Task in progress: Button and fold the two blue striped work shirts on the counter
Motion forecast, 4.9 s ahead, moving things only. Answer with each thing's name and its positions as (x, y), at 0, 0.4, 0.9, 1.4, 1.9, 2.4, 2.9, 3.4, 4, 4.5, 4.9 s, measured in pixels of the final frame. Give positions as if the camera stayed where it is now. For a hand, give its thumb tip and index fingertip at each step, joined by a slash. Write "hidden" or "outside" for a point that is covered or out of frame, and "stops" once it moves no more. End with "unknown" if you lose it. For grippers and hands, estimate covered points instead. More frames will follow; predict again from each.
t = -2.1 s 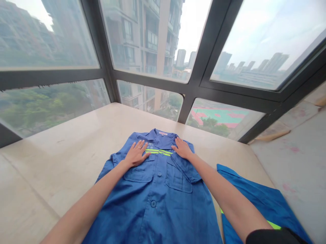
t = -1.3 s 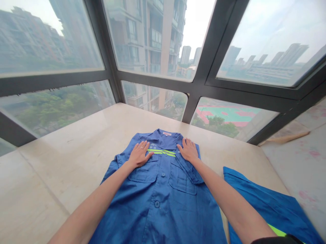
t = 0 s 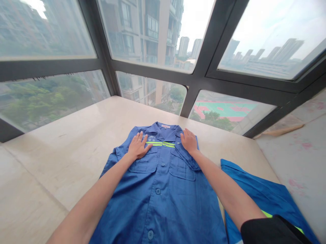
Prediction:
purplish-blue striped work shirt: (159, 183) (159, 183) (159, 183) (159, 183) (160, 188) (160, 188) (162, 206) outside (154, 204) (157, 183) (157, 187)
left hand: (151, 145)/(147, 135) (153, 146)/(151, 138) (181, 232)/(174, 206) outside outside outside outside unknown
right hand: (182, 134)/(183, 131) (171, 154)/(169, 147) (177, 208)/(171, 190) outside outside outside outside unknown

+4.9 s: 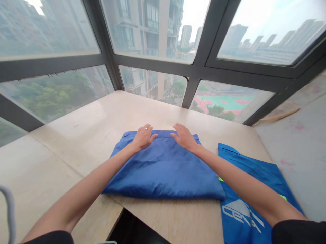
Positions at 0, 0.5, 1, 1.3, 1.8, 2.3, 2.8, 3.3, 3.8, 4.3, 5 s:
purplish-blue striped work shirt: (163, 165) (163, 165) (163, 165) (163, 165) (163, 165) (161, 164) (161, 166) (158, 170) (154, 179) stops
left hand: (156, 135)/(153, 128) (148, 146)/(146, 135) (122, 151)/(125, 143) (132, 147)/(130, 142) (117, 191)/(115, 184) (88, 194)/(92, 192) (101, 186)/(97, 191) (81, 189)/(83, 185) (163, 183)/(159, 167) (149, 190)/(147, 172) (81, 215)/(62, 221)
right hand: (172, 133)/(172, 127) (170, 150)/(169, 140) (178, 148)/(175, 141) (171, 158)/(169, 147) (169, 198)/(164, 177) (177, 196)/(171, 177) (177, 196)/(170, 177) (177, 196)/(171, 176) (172, 197)/(169, 176) (202, 201)/(189, 185) (173, 228)/(168, 196)

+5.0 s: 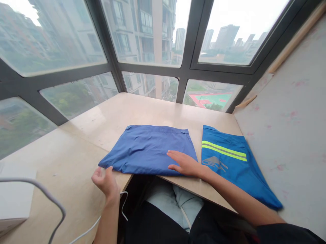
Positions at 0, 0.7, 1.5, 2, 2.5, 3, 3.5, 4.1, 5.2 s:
purplish-blue striped work shirt: (153, 149) (150, 152) (161, 152) (169, 145) (176, 150) (174, 150) (176, 148) (174, 150) (176, 154)
left hand: (112, 165)/(101, 169) (117, 151)/(113, 150) (144, 155)/(147, 139) (181, 160)/(185, 141) (196, 167)/(198, 156) (202, 176)/(205, 163) (165, 164)/(158, 151) (155, 167)/(157, 158) (164, 164)/(158, 162)
right hand: (169, 168)/(166, 155) (148, 135)/(152, 129) (132, 130)/(138, 126) (163, 119)/(162, 117) (182, 130)/(181, 129) (182, 129)/(182, 127) (182, 129)/(183, 128) (182, 130)/(183, 128) (194, 170)/(198, 166)

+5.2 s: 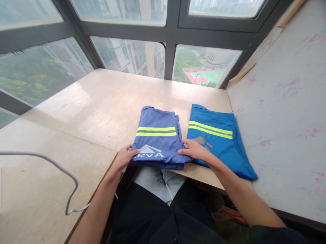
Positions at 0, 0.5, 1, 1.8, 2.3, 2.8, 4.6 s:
purplish-blue striped work shirt: (159, 138) (157, 141) (159, 141) (157, 137) (160, 140) (156, 140) (153, 143)
left hand: (143, 150)/(139, 148) (139, 135)/(139, 139) unknown
right hand: (176, 153)/(181, 149) (173, 123)/(178, 119) (169, 115)/(175, 112) (170, 116)/(173, 114) (170, 118)/(171, 115) (154, 132)/(153, 120) (191, 140)/(173, 148)

